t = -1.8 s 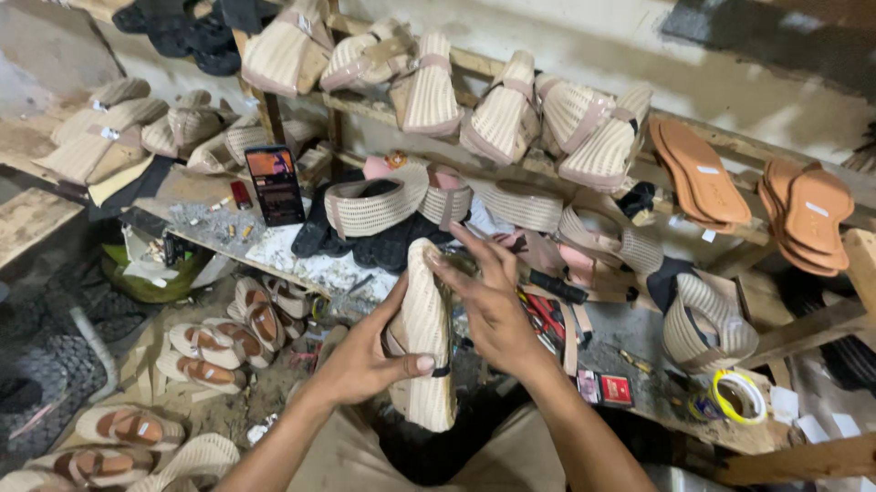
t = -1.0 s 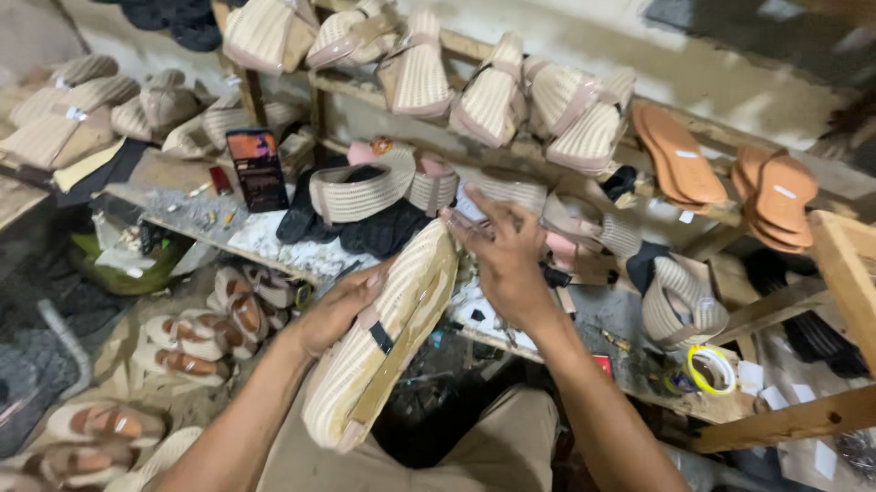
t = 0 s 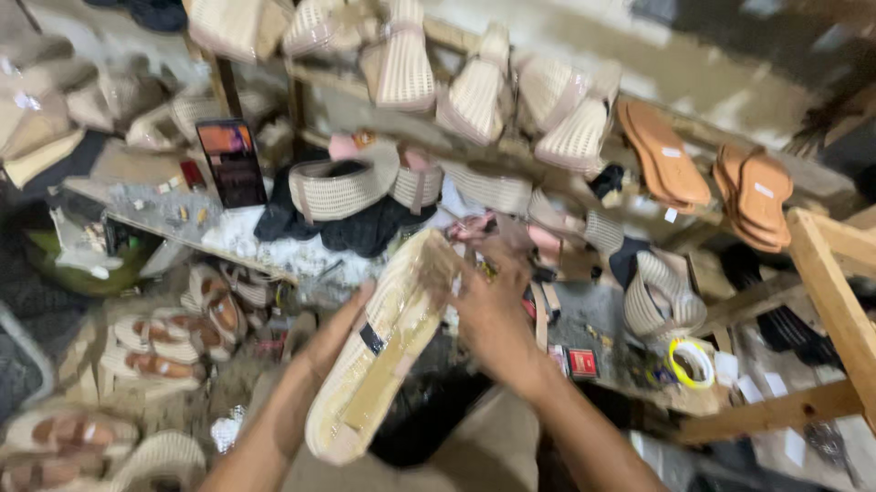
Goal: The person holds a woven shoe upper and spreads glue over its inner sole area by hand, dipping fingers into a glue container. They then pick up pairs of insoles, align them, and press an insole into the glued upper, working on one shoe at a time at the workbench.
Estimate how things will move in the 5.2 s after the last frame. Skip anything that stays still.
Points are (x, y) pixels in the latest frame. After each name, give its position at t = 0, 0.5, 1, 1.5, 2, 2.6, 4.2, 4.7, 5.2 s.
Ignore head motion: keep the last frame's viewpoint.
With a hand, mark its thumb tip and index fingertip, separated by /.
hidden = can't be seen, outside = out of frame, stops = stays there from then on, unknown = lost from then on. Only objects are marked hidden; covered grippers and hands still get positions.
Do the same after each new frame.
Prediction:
cream woven shoe upper on a last: (381, 347) (381, 347) (375, 312) (371, 262) (445, 208) (448, 41) hidden hidden hidden
cream woven shoe upper on a last: hidden hidden hidden hidden outside outside hidden hidden (622, 24)
left hand: (367, 280)/(414, 291) (364, 282)/(417, 289) (348, 259)/(399, 263) (308, 256)/(351, 223) (419, 371)/(420, 293) (367, 159)/(397, 125) (565, 158)/(562, 147) unknown
right hand: (468, 310)/(425, 285) (472, 301)/(417, 270) (466, 300)/(400, 259) (434, 322)/(427, 288) (459, 308)/(539, 234) (476, 320)/(508, 279) (446, 359)/(452, 330) (442, 365)/(446, 336) (464, 359)/(477, 321)

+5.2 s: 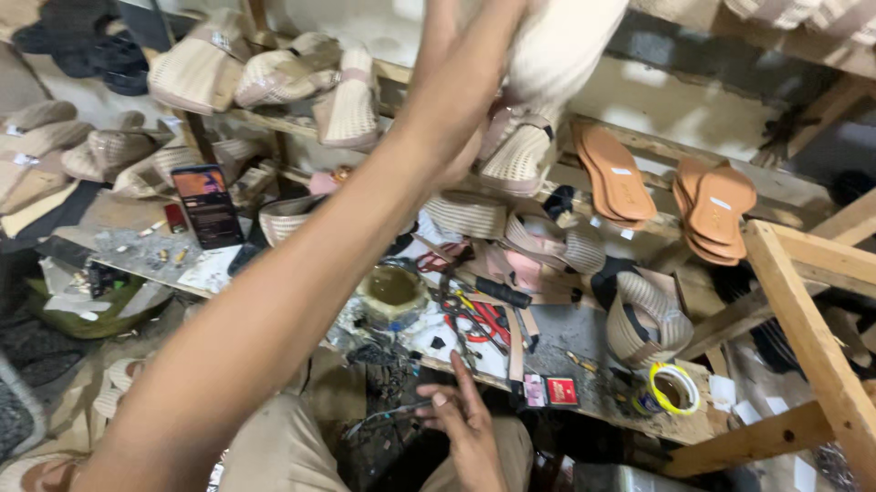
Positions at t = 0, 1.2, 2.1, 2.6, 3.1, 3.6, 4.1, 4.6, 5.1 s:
cream woven shoe upper on a last: (564, 41) (296, 437) (333, 408) (318, 411) (308, 397) (316, 407) (344, 377) (336, 371) (337, 397)
left hand: outside (269, 406)/(324, 414) (322, 358)/(349, 335) (311, 353)/(339, 333) (282, 348)/(317, 347) (291, 372)/(314, 360) (327, 337)/(345, 320) (325, 330)/(341, 310) (329, 349)/(352, 334)
right hand: (442, 394)/(457, 351) (410, 294)/(420, 285) (411, 351)/(364, 331) (386, 355)/(342, 348) (370, 392)/(327, 377) (406, 297)/(416, 289) (399, 383)/(356, 356) (403, 369)/(353, 347) (420, 342)/(376, 312)

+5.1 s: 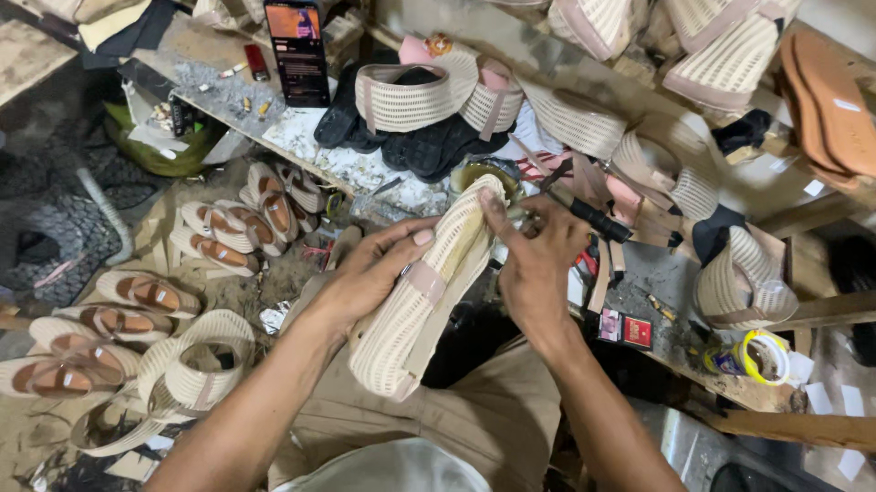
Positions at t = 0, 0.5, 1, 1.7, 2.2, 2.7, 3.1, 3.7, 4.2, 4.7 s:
cream woven shoe upper on a last: (426, 287) (400, 264) (426, 243) (439, 243) (425, 273) (417, 229) (364, 210) (406, 221) (440, 247) (443, 245)
left hand: (427, 238)/(445, 227) (378, 235)/(396, 218) (414, 218)/(418, 187) (438, 220)/(433, 183) (412, 234)/(439, 215) (371, 208)/(397, 182) (350, 234)/(365, 218) (408, 252)/(388, 192) (443, 285)/(426, 228) (446, 276)/(433, 227)
right hand: (516, 252)/(479, 210) (484, 216)/(495, 196) (464, 298)/(445, 249) (492, 294)/(465, 274) (521, 245)/(475, 207) (415, 322)/(460, 243) (440, 223)/(454, 147) (490, 220)/(499, 200) (488, 304)/(469, 248) (498, 309)/(479, 258)

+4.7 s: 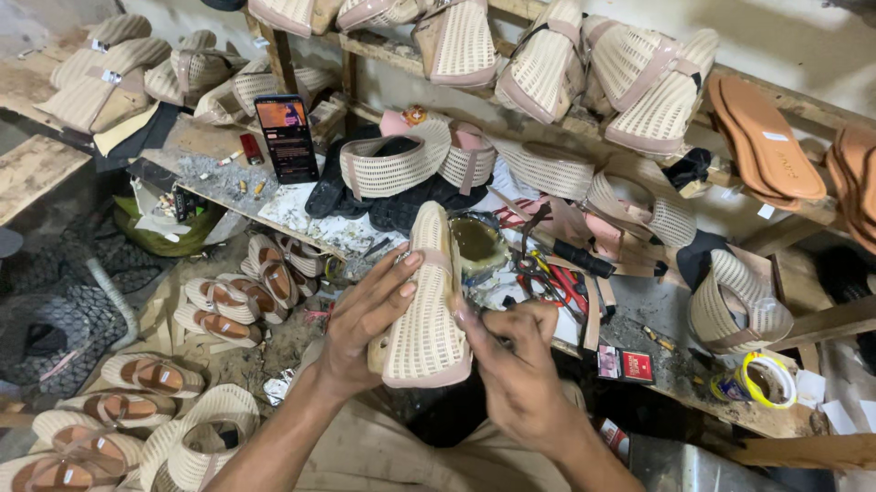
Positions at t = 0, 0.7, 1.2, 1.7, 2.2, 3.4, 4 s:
cream woven shoe upper on a last: (426, 301) (426, 301) (424, 307) (425, 309) (416, 302) (389, 280) (420, 313)
left hand: (433, 330)/(412, 286) (437, 333)/(412, 283) (437, 341)/(410, 289) (445, 354)/(415, 290) (415, 341)/(403, 280) (387, 298)/(365, 256) (389, 238)/(408, 230)
right hand: (487, 357)/(460, 310) (514, 323)/(479, 318) (493, 324)/(460, 296) (488, 329)/(464, 342) (485, 332)/(469, 350) (493, 275)/(472, 239) (507, 245)/(478, 246)

